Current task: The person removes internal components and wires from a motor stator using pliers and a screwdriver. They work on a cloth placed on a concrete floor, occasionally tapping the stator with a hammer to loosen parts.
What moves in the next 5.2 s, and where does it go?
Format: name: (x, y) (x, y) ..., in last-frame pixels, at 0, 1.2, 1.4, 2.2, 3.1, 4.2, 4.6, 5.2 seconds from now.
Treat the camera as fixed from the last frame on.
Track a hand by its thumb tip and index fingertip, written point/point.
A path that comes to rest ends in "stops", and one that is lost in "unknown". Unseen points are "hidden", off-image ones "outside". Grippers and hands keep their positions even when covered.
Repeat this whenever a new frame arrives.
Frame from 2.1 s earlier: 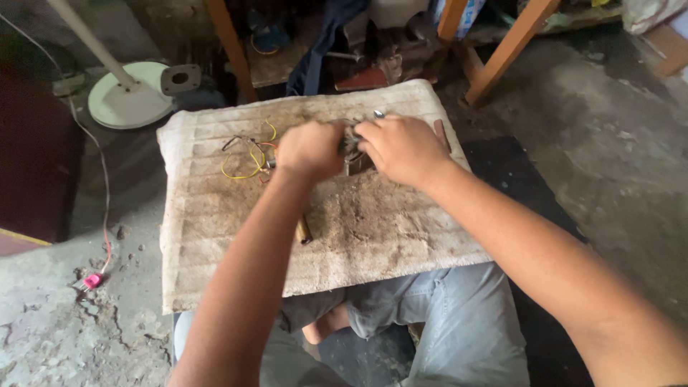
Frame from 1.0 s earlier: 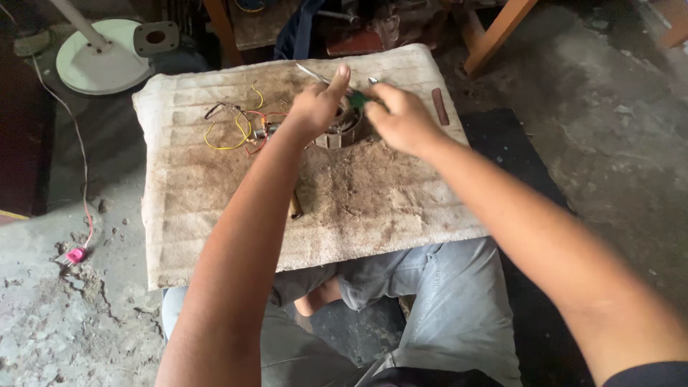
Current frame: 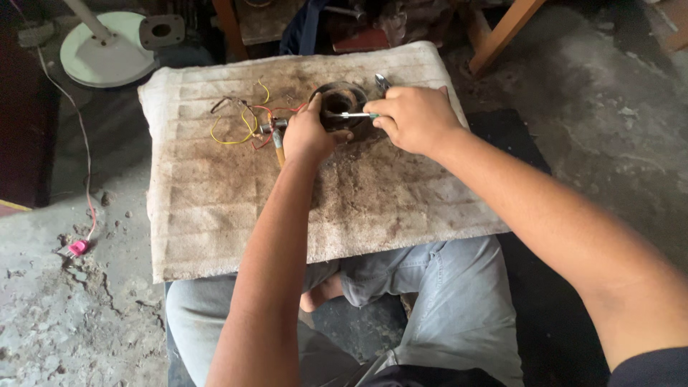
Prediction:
green-handled screwdriver: (370, 115) (352, 118) (365, 116) (385, 110) (397, 118) (406, 92) (435, 97) (434, 84)
red-handled cutting pliers: (383, 85) (383, 85) (383, 85) (383, 85) (383, 85) (383, 85) (383, 85) (400, 100)
left hand: (350, 139)/(315, 91) (350, 141)/(316, 96) (350, 140)/(320, 98) (351, 140)/(322, 97) (350, 141)/(324, 102) (350, 138)/(321, 101) (351, 138)/(320, 91) (349, 139)/(336, 100)
right hand: (375, 123)/(370, 113) (373, 119)/(372, 117) (394, 118)/(389, 107) (393, 111)/(383, 103) (391, 117)/(384, 109) (408, 114)/(408, 93) (426, 109)/(431, 98) (396, 126)/(409, 106)

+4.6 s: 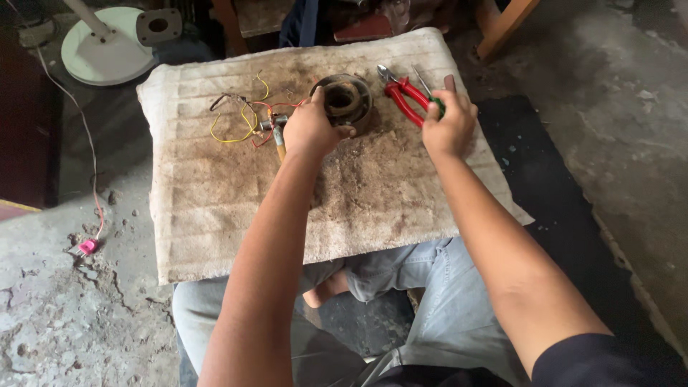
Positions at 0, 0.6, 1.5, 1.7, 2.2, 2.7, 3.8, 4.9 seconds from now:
red-handled cutting pliers: (404, 95) (399, 99) (410, 98) (410, 98) (439, 92) (387, 67) (331, 61) (326, 71)
left hand: (353, 136)/(319, 89) (349, 138)/(336, 98) (329, 118)/(339, 108) (338, 120)/(318, 83) (354, 138)/(305, 85) stops
right hand: (429, 104)/(434, 92) (398, 123)/(411, 102) (399, 113)/(419, 100) (404, 116)/(425, 104) (456, 92)/(484, 74) (393, 63)/(394, 41) (362, 90)/(340, 47) (366, 90)/(377, 55)

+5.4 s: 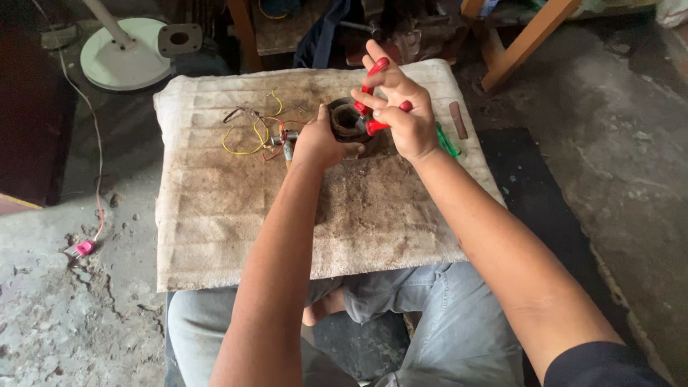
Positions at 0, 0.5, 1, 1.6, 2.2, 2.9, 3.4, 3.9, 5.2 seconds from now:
round metal motor stator: (350, 124) (344, 128) (349, 129) (351, 128) (351, 125) (349, 127) (348, 132) (350, 129) (343, 136)
red-handled cutting pliers: (376, 104) (361, 123) (372, 118) (411, 107) (385, 102) (374, 109) (365, 111) (368, 103) (350, 119)
left hand: (363, 155)/(316, 103) (358, 155)/(317, 101) (361, 158)/(316, 106) (361, 157)/(315, 106) (363, 157)/(316, 105) (353, 158)/(314, 103) (350, 161)/(314, 104) (353, 166)/(313, 105) (353, 168)/(314, 102)
right hand: (382, 114)/(366, 86) (375, 144)/(342, 118) (374, 133)/(371, 118) (426, 112)/(440, 84) (391, 113)/(391, 89) (377, 116)/(370, 96) (367, 122)/(360, 94) (373, 108)/(370, 31) (352, 149)/(327, 127)

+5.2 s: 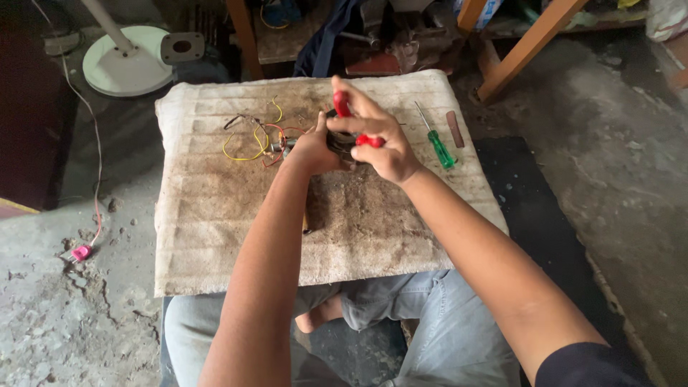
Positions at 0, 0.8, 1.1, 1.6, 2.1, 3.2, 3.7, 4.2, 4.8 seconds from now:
red-handled cutting pliers: (353, 124) (372, 128) (389, 128) (400, 110) (376, 105) (373, 109) (363, 106) (362, 100) (361, 100)
right hand: (354, 153)/(331, 131) (371, 142)/(369, 119) (397, 134)/(410, 108) (406, 113)/(457, 49) (376, 108)/(389, 45) (380, 116)/(374, 52) (367, 126)/(350, 68) (365, 112)/(350, 54) (375, 110)/(375, 40)

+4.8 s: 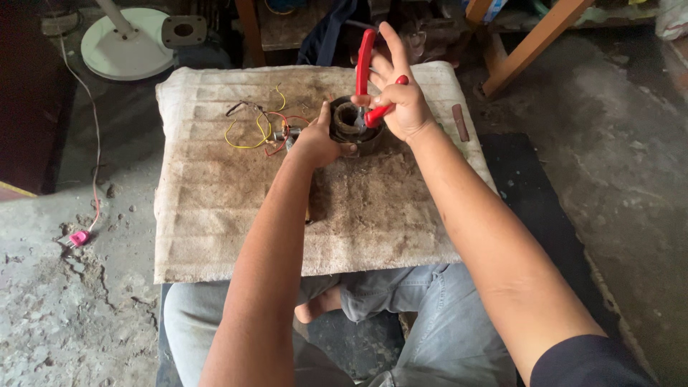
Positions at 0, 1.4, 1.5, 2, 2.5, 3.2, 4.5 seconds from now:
red-handled cutting pliers: (371, 88) (361, 89) (361, 88) (359, 87) (402, 93) (421, 128) (418, 132)
left hand: (356, 153)/(320, 99) (368, 160)/(323, 95) (370, 161)/(325, 97) (377, 162)/(325, 96) stops
right hand: (385, 99)/(387, 26) (352, 75)/(355, 46) (353, 71)/(354, 44) (349, 76)/(351, 42) (421, 80)/(442, 39) (444, 121)/(455, 112) (434, 129)/(448, 117)

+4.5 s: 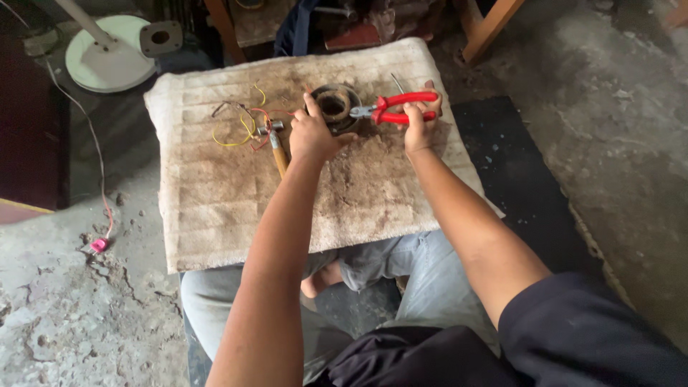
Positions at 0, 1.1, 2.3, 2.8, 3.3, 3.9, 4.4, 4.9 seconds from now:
red-handled cutting pliers: (394, 109) (381, 80) (360, 88) (355, 84) (338, 85) (333, 79) (328, 78) (344, 67)
right hand: (409, 104)/(422, 90) (393, 83)/(408, 27) (361, 93)/(360, 66) (357, 86)/(358, 54) (339, 90)/(332, 60) (337, 93)/(325, 25) (332, 95)/(317, 22) (338, 70)/(359, 10)

